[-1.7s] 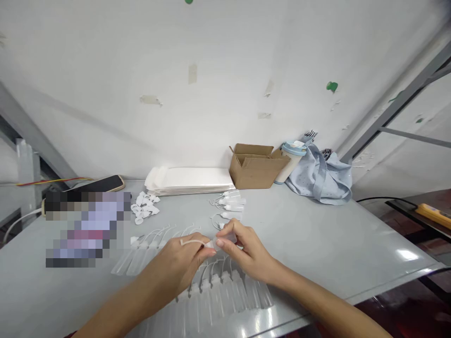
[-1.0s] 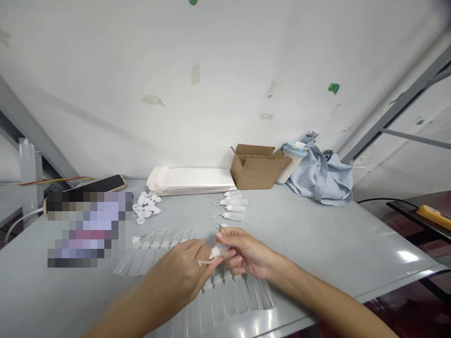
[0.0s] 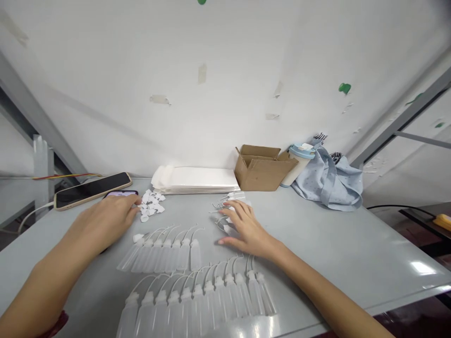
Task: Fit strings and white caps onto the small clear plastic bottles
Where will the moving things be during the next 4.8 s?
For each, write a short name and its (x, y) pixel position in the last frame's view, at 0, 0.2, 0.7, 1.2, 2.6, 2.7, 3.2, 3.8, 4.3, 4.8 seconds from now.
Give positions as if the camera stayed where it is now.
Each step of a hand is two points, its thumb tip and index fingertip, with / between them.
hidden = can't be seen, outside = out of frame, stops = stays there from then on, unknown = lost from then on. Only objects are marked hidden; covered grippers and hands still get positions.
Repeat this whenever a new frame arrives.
small clear bottle with string and white cap: (232, 231) (233, 220) (235, 222) (237, 225) stops
small clear bottle with string: (195, 254) (195, 254) (195, 254) (194, 253) (219, 234) (219, 234) (218, 240) (217, 240) (219, 242) (220, 237)
small white cap: hidden hidden hidden (146, 217) (206, 233) stops
left hand: (138, 205)/(138, 207) (139, 212)/(143, 211) (145, 217)/(152, 216) (149, 217)/(148, 224) (211, 231)/(195, 240) (211, 233)/(195, 240) (211, 244)/(200, 248) (208, 240)/(197, 260) (210, 237)/(204, 256) (209, 234)/(203, 255)
right hand: (220, 238)/(219, 213) (227, 224)/(223, 208) (228, 224)/(224, 211) (193, 262)/(206, 261) (223, 233)/(225, 236) (226, 232)/(225, 236) (225, 236)/(222, 246) (220, 241)/(222, 245) (215, 251)/(225, 245) (217, 241)/(224, 238)

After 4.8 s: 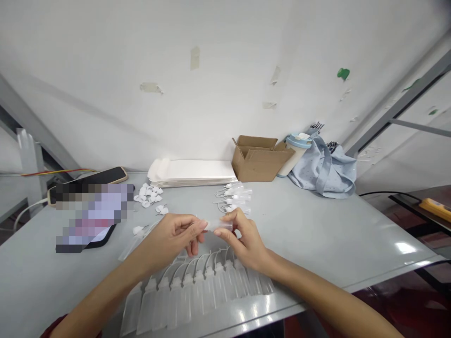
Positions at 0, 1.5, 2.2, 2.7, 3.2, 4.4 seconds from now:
small clear bottle with string: (219, 226) (240, 194) hidden hidden hidden hidden
small clear bottle with string: (184, 245) (184, 245) (184, 245) (182, 246) (196, 235) (208, 221)
small white cap: (206, 225) (232, 191) hidden hidden hidden hidden
small white cap: hidden hidden hidden hidden (175, 210) (196, 216)
left hand: (209, 223)/(204, 244) (176, 209)/(175, 211) (164, 212)/(166, 211) (165, 213)/(166, 216) (176, 210)/(175, 212) (198, 213)/(199, 219)
right hand: (217, 230)/(223, 227) (237, 195)/(236, 191) (211, 238)/(200, 228) (191, 255)/(180, 247) (193, 250)/(189, 241) (213, 227)/(211, 228)

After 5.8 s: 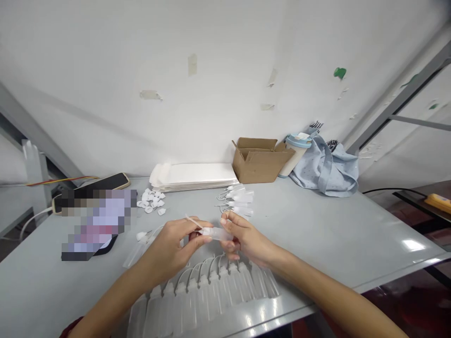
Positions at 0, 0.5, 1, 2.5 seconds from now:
left hand: (209, 234)/(212, 230) (212, 228)/(208, 243) (210, 233)/(216, 232) (213, 231)/(211, 247)
right hand: (219, 218)/(225, 225) (215, 233)/(219, 225) (220, 215)/(228, 233) (218, 222)/(226, 235)

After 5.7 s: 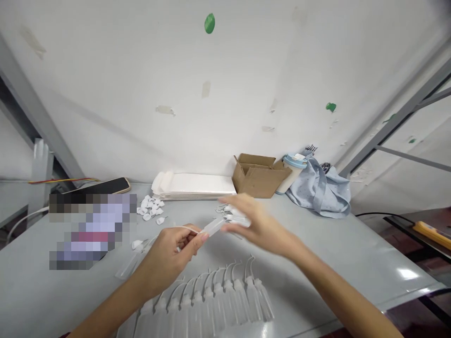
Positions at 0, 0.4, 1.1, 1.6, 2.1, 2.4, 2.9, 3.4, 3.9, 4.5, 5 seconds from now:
small clear bottle with string: (214, 226) (221, 251) (219, 243) (239, 205) hidden hidden hidden hidden hidden hidden hidden
small clear bottle with string: hidden hidden hidden (175, 264) (175, 264) (176, 261) (196, 244) (220, 240) (222, 251) (218, 248) (222, 250)
small white cap: (202, 234) (212, 252) (210, 241) (232, 203) hidden hidden hidden hidden hidden hidden hidden
small white cap: hidden hidden hidden hidden hidden hidden (178, 218) (211, 239) (214, 246) (207, 242) (214, 244)
left hand: (208, 234)/(202, 256) (215, 254)/(206, 270) (212, 242)/(201, 264) (171, 221)/(172, 225) (161, 221)/(163, 227) (161, 222)/(162, 228) (180, 219)/(176, 215) (214, 241)/(205, 235) (217, 248)/(211, 242) (211, 247)/(210, 239) (214, 241)/(210, 244)
right hand: (218, 238)/(213, 217) (220, 243)/(229, 265) (218, 241)/(214, 253) (240, 207)/(235, 203) (224, 208)/(221, 203) (174, 264)/(192, 270) (194, 244)/(203, 256) (218, 246)/(225, 242) (218, 255)/(222, 252) (210, 255)/(220, 250) (215, 255)/(222, 250)

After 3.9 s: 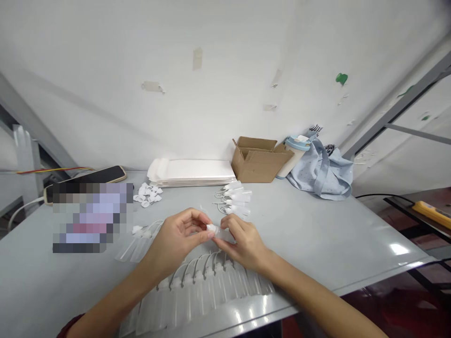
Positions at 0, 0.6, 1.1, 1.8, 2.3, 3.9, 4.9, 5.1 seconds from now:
small clear bottle with string: (221, 233) (217, 231) (221, 232) (220, 230) (222, 230) (243, 188) hidden hidden
small white cap: (211, 229) (204, 226) (211, 227) (211, 227) (209, 230) (235, 185) hidden hidden
left hand: (215, 231)/(209, 225) (208, 230)/(207, 222) (211, 225)/(208, 227) (211, 226)/(204, 245) (210, 226)/(206, 244) (164, 208)/(165, 212) (135, 220)/(130, 227) (134, 215)/(129, 225)
right hand: (217, 237)/(221, 234) (208, 237)/(218, 232) (213, 237)/(221, 232) (216, 233)/(219, 229) (213, 236)/(220, 231) (243, 188)/(241, 187) (182, 241)/(193, 248) (157, 251)/(179, 252)

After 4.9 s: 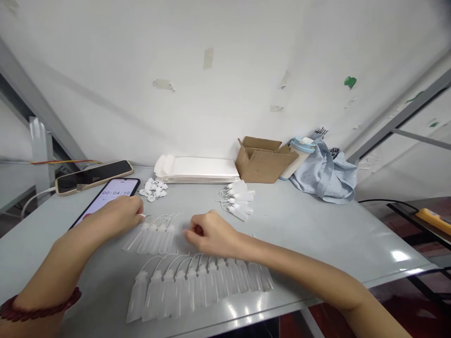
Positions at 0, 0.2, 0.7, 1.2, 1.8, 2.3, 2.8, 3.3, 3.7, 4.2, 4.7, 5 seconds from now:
small clear bottle with string: (167, 240) (169, 238) (184, 225) (224, 207) (221, 222) (219, 222) (217, 224) (219, 223) (221, 213) (217, 215) (223, 218) (220, 219)
small white cap: hidden (142, 213) (163, 195) (206, 209) (207, 212) (207, 214) (206, 213) (209, 217) (208, 211) (206, 217) (211, 218) (209, 221)
left hand: (142, 213)/(137, 220) (141, 208)/(136, 218) (169, 196)/(160, 202) (209, 207)/(208, 209) (210, 213)/(204, 211) (210, 212)/(203, 211) (208, 212)/(207, 206) (210, 217)/(209, 220) (208, 213)/(206, 215) (211, 218)/(209, 220) (211, 214)/(208, 235) (214, 223)/(211, 229)
right hand: (187, 235)/(198, 242) (163, 243)/(184, 245) (181, 225)/(192, 233) (221, 212)/(227, 210) (217, 221)/(219, 220) (215, 225)/(216, 220) (215, 216)/(214, 231) (219, 211)/(218, 232) (218, 215)/(220, 212) (223, 208)/(224, 217) (223, 220)/(221, 215) (224, 209)/(228, 217)

